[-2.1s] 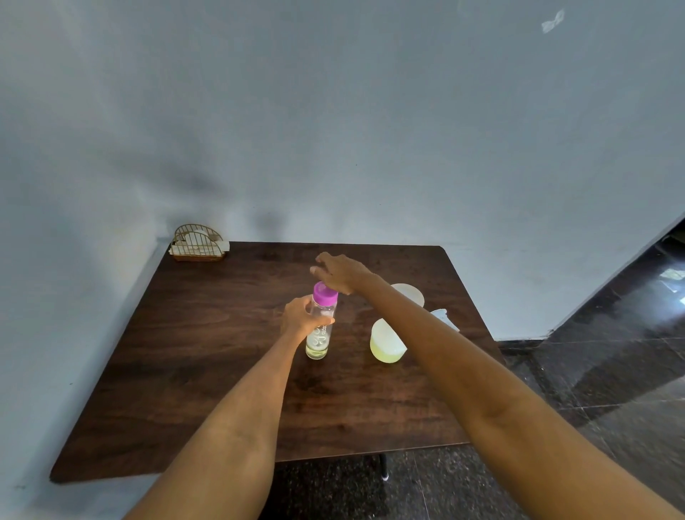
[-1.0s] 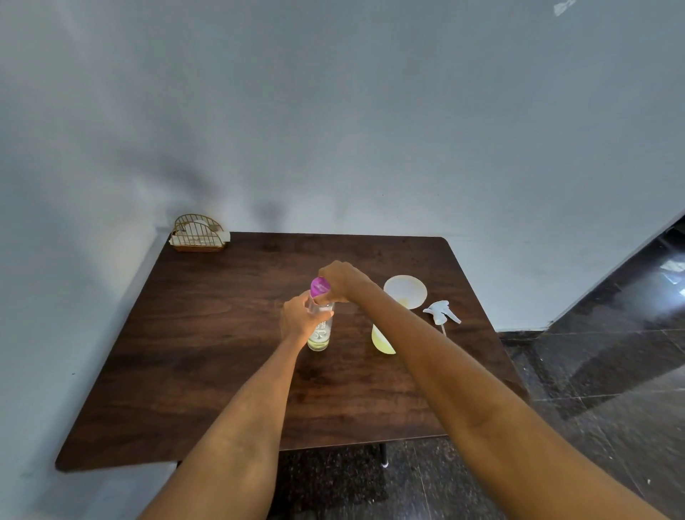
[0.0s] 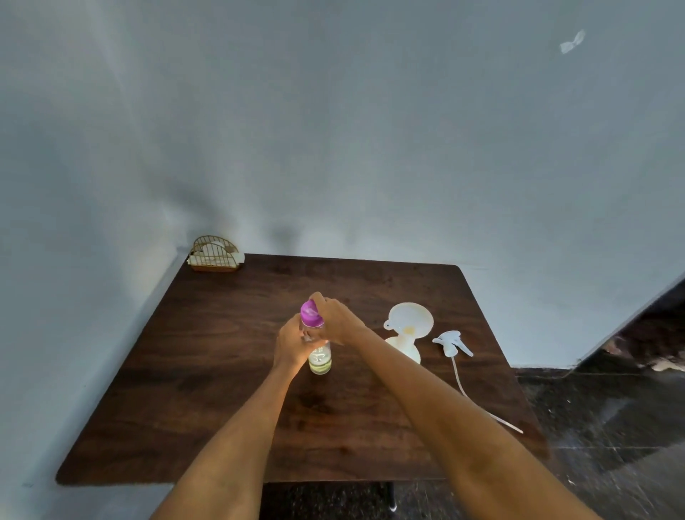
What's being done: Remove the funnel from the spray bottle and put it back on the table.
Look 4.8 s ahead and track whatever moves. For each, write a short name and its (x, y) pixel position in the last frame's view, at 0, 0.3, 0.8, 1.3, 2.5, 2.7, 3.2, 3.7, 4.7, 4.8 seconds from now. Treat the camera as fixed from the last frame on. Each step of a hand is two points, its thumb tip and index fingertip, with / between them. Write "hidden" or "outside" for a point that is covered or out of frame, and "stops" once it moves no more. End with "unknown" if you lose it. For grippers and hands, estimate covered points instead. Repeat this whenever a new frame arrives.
clear bottle with purple cap: (317, 339) (292, 286) (278, 242) stops
left hand: (330, 339)/(316, 322) (297, 295)/(286, 279) (265, 254)/(270, 235) (267, 255)/(263, 233) (322, 379)/(322, 359) (327, 377)/(330, 358) (360, 333)/(361, 336) (382, 339)/(382, 330) (409, 342)/(387, 336) (409, 343)/(387, 335)
right hand: (306, 334)/(310, 301) (284, 276)/(291, 251) (269, 231)/(277, 215) (265, 229)/(277, 205) (424, 316)/(447, 308) (423, 330)/(432, 322) (434, 300)/(433, 296) (415, 335)/(417, 330) (432, 318)/(433, 328) (433, 316)/(436, 328)

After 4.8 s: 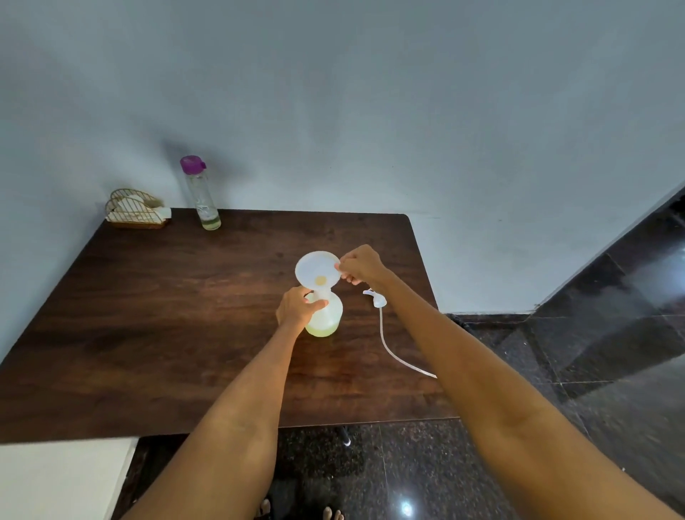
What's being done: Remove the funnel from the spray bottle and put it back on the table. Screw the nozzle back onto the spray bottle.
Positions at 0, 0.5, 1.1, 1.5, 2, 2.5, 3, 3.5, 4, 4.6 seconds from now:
white plastic funnel: (318, 271) (327, 270) (328, 265) (332, 267) (330, 269) (323, 224) (263, 220) (249, 216) (252, 222) (252, 222)
left hand: (326, 298)/(307, 291) (327, 298)/(310, 288) (327, 299)/(312, 285) (327, 298)/(312, 285) (326, 298)/(310, 284) (295, 302)/(292, 293) (227, 258)/(228, 255) (226, 230)/(227, 225) (244, 243)/(249, 237) (320, 310)/(316, 283)
right hand: (345, 269)/(347, 282) (350, 263)/(354, 277) (354, 260)/(361, 276) (352, 258)/(357, 271) (352, 260)/(359, 273) (342, 220)/(345, 233) (278, 220)/(272, 223) (259, 253)/(255, 242) (263, 227)/(273, 229) (369, 305)/(371, 295)

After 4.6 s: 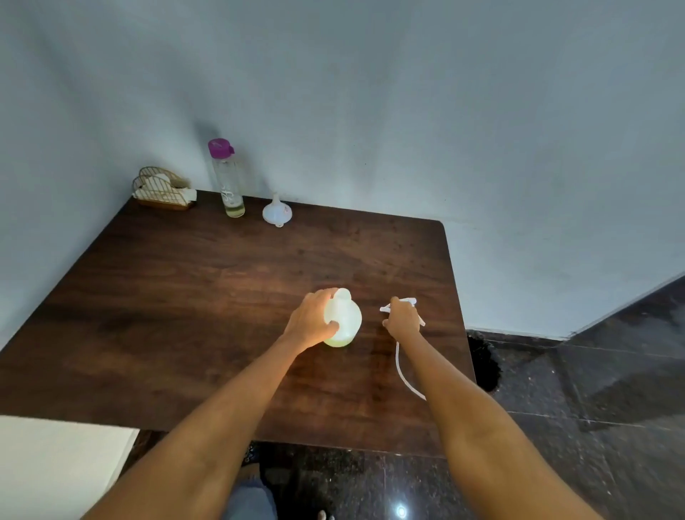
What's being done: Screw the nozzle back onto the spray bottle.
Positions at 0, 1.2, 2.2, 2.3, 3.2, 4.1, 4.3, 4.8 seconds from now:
translucent white spray bottle: (341, 319) (308, 321) (309, 325) stops
white spray nozzle with tube: (400, 307) (394, 193) (309, 276) (308, 277) (311, 278) (308, 290) (309, 291) (315, 291)
left hand: (335, 321)/(335, 290) (313, 308)/(300, 290) (312, 307)/(298, 299) (312, 305)/(298, 301) (312, 305)/(297, 293) (305, 309)/(300, 299) (307, 312)/(300, 309) (312, 310)/(302, 302)
right hand: (389, 320)/(393, 309) (378, 191)/(400, 192) (299, 299)/(315, 273) (295, 301)/(314, 276) (307, 291)/(328, 271) (303, 300)/(308, 281) (301, 297)/(309, 283) (306, 293)/(302, 284)

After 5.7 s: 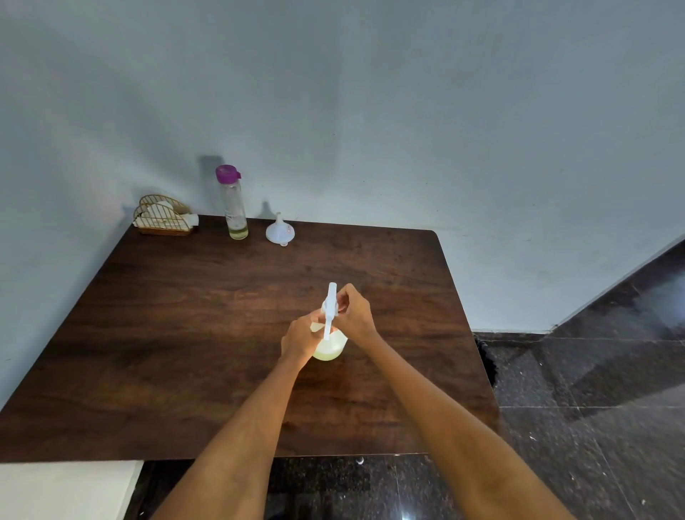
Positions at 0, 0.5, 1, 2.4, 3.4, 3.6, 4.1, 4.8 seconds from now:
right hand: (319, 312)/(336, 305) (335, 311)/(331, 297) (326, 309)/(329, 297) (321, 308)/(347, 282) (327, 313)/(350, 278) (324, 315)/(341, 288) (323, 313)/(327, 294) (318, 315)/(324, 305)

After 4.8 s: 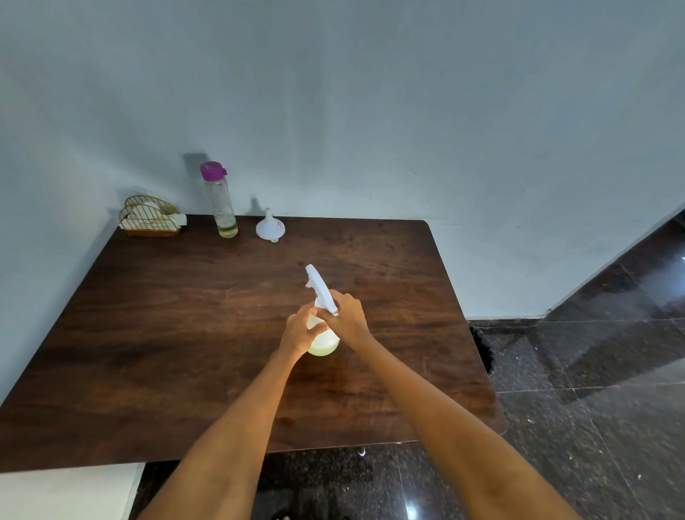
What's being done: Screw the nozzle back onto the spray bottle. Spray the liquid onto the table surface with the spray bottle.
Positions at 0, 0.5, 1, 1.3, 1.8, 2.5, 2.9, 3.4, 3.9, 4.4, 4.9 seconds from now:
translucent white spray bottle: (323, 337) (324, 338) (334, 369) (334, 385) (322, 411) (309, 435) (318, 433) (289, 408) (292, 410) (313, 444) (322, 441)
white spray nozzle with tube: (320, 289) (321, 289) (338, 296) (320, 299) (272, 342) (273, 353) (282, 350) (292, 330) (288, 326) (279, 356) (294, 354)
left hand: (328, 324)/(318, 307) (320, 317)/(327, 320) (352, 370)/(325, 336) (352, 375)/(319, 348) (227, 404)/(217, 401) (204, 397)/(210, 394) (210, 395)/(213, 392) (221, 391)/(225, 389) (222, 388)/(226, 386) (217, 399)/(219, 392) (220, 395)/(224, 391)
right hand: (310, 308)/(316, 298) (315, 308)/(320, 297) (321, 307)/(335, 309) (310, 298)/(333, 303) (246, 328)/(260, 362) (249, 346)/(264, 364) (259, 345)/(283, 353) (273, 327)/(273, 328) (273, 338)/(266, 336) (255, 350)/(283, 358) (274, 352)/(295, 355)

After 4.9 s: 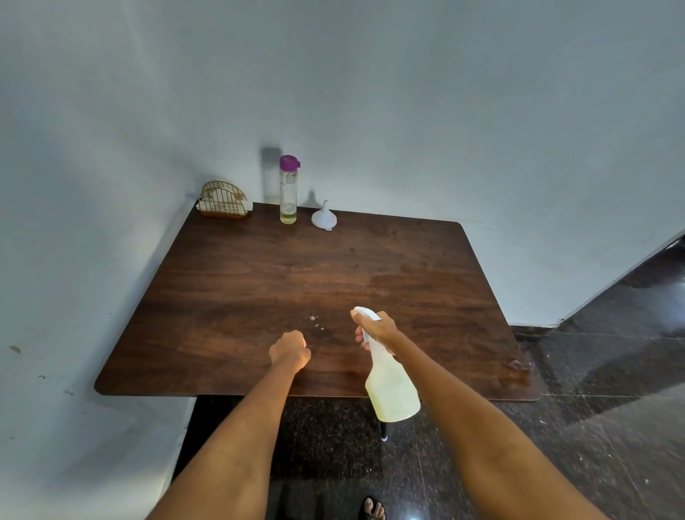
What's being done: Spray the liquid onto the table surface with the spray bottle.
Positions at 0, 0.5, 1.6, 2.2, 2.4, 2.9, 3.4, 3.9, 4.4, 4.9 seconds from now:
translucent white spray bottle: (391, 388) (411, 389) (406, 389) (390, 350) (374, 301) (383, 225) (385, 214) stops
white spray nozzle with tube: (366, 316) (384, 318) (375, 319) (383, 279) (381, 243) (398, 192) (391, 187) (390, 197) stops
left hand: (302, 347)/(302, 346) (317, 347)/(317, 347) (302, 346)/(302, 346) (311, 319)/(311, 319) (326, 297)/(328, 293) (380, 236)/(371, 217) (394, 241)/(381, 216) (389, 228)/(378, 204) (388, 218)/(382, 206) (392, 222)/(382, 205)
right hand: (352, 312)/(365, 319) (370, 321)/(380, 327) (364, 324)/(366, 335) (374, 293)/(382, 286) (373, 248)/(376, 254) (391, 189)/(391, 203) (391, 225)/(390, 207) (385, 225)/(394, 213) (387, 227)/(395, 213) (385, 221)/(395, 213)

